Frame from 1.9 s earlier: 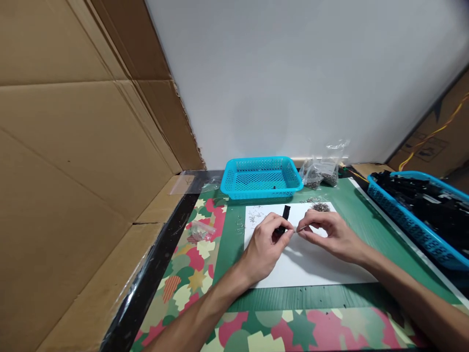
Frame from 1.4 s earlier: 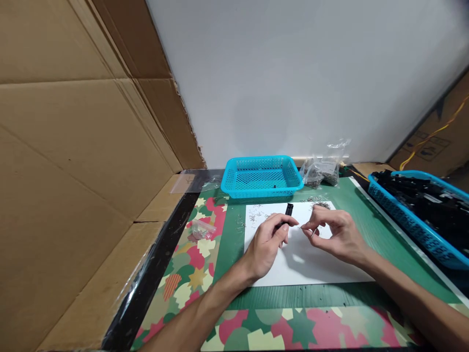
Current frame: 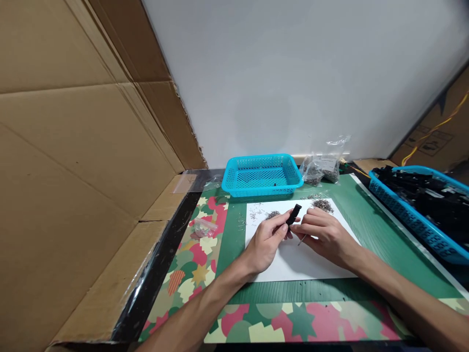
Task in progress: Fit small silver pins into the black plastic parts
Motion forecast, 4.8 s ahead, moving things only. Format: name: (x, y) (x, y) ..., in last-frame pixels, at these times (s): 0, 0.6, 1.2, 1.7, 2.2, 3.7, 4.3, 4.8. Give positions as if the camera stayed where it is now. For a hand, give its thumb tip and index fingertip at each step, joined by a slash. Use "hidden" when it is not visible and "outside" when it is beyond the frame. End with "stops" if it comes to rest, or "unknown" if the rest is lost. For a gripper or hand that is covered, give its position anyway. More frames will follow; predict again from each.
black plastic part: (292, 217) (296, 222) (292, 227) (294, 231) (290, 234) (282, 205) (454, 180) hidden
thin metal rod tool: (301, 241) (302, 238) (304, 231) (303, 220) (304, 215) hidden hidden hidden
left hand: (292, 223)/(299, 211) (291, 219)/(304, 217) (292, 232)/(289, 225) (290, 239)/(289, 235) (289, 237)/(289, 239) (275, 209)/(272, 206) (461, 196)/(458, 190) (328, 146)/(329, 140)
right hand: (298, 229)/(294, 234) (302, 228)/(296, 233) (300, 225)/(296, 229) (304, 211)/(303, 224) (295, 219)/(298, 232) (298, 214)/(306, 226) (273, 227)/(273, 218) unknown

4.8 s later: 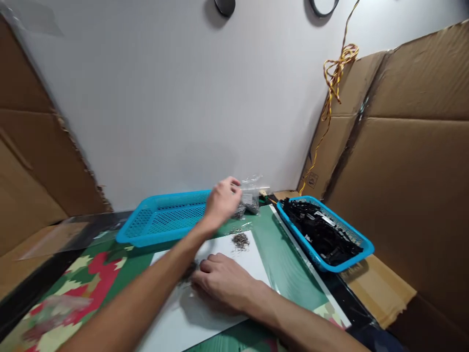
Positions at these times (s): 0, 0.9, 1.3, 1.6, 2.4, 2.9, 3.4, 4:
black plastic part: (189, 232) (189, 228) (173, 212) (177, 261) (195, 285) (194, 288) (201, 290) (200, 296)
left hand: (238, 196)/(241, 190) (190, 231)/(185, 227) (176, 219)/(177, 212) (181, 261)/(192, 251) (205, 290)/(212, 282) (207, 291)/(214, 292) (212, 293)/(221, 280) (216, 301)/(216, 309)

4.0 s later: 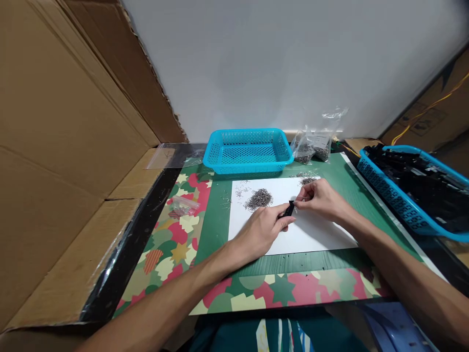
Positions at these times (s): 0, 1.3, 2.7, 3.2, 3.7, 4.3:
right hand: (296, 205)/(300, 208) (296, 192)/(299, 201) (295, 203)/(298, 207) (293, 202)/(299, 209) (306, 177)/(296, 187) (291, 197)/(294, 201)

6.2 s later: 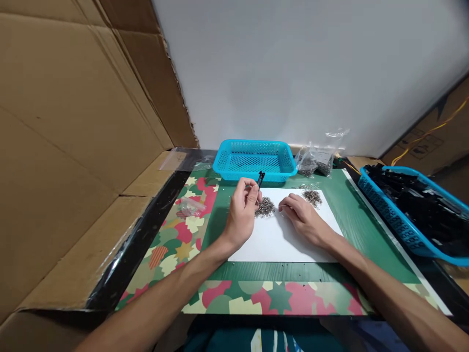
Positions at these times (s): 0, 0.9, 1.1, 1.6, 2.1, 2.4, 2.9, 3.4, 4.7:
black plastic part: (259, 182) (259, 186) (260, 186) (261, 188) (262, 187) (263, 187) (272, 192) (268, 190) (284, 198)
thin metal rod tool: hidden (274, 222) (275, 225) (280, 218) (284, 215) (283, 215) hidden hidden (300, 229)
left hand: (261, 184)/(258, 192) (261, 187)/(258, 196) (262, 189)/(259, 197) (263, 191)/(262, 200) (265, 191)/(263, 199) (269, 195)/(271, 198) (286, 212)/(283, 208) (284, 205)/(278, 207) (285, 212)/(291, 192)
right hand: (284, 207)/(282, 213) (281, 221)/(274, 223) (282, 221)/(278, 223) (279, 218)/(278, 220) (285, 216)/(282, 219) (282, 216)/(281, 219) (285, 209)/(288, 214) (286, 207)/(285, 208) (294, 214)/(292, 221)

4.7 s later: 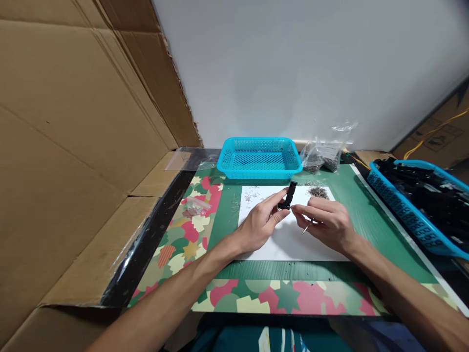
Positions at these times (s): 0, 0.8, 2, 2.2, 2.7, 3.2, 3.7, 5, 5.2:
black plastic part: (289, 196) (290, 198) (293, 206) (291, 207) (294, 215) (291, 216) (289, 218) (290, 220) (291, 222)
thin metal rod tool: (306, 227) (307, 229) (311, 217) (310, 209) (309, 190) (307, 191) (296, 200) stops
left hand: (291, 210)/(296, 189) (291, 212)/(300, 192) (288, 214)/(285, 207) (286, 214)/(285, 207) (286, 222)/(286, 216) (287, 224)/(283, 220) (287, 223)/(285, 220) (290, 225)/(288, 222) (291, 225)/(290, 223)
right hand: (300, 211)/(298, 218) (300, 211)/(293, 216) (300, 206)/(297, 210) (302, 202)/(296, 201) (312, 184)/(309, 190) (302, 199)/(300, 191) (290, 211)/(290, 204) (293, 215)/(292, 217) (293, 214)/(292, 217)

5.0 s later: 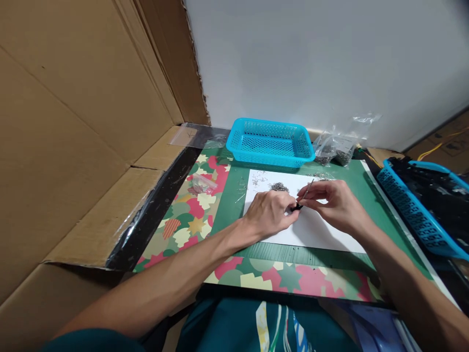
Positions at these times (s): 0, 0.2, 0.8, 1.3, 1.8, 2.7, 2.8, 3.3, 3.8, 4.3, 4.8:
black plastic part: (296, 206) (297, 208) (295, 206) (301, 186) (303, 188) (302, 187) (302, 187) (290, 173) (280, 175) stops
thin metal rod tool: (306, 190) (306, 189) (307, 189) hidden hidden hidden hidden (330, 196) (326, 196) stops
left hand: (295, 211)/(294, 208) (297, 211)/(295, 209) (296, 211)/(293, 209) (294, 190)/(290, 186) (294, 189)/(290, 185) (300, 195)/(294, 183) (298, 193)/(295, 188) (289, 178)/(283, 179) (290, 179)/(286, 176) stops
right hand: (301, 201)/(299, 202) (301, 200)/(300, 202) (300, 200)/(299, 201) (309, 189)/(305, 183) (307, 190)/(305, 187) (308, 186)/(305, 188) (314, 184)/(310, 185) (347, 165)/(325, 168) (309, 191)/(305, 186) (313, 188)/(309, 189) (322, 186)/(318, 194)

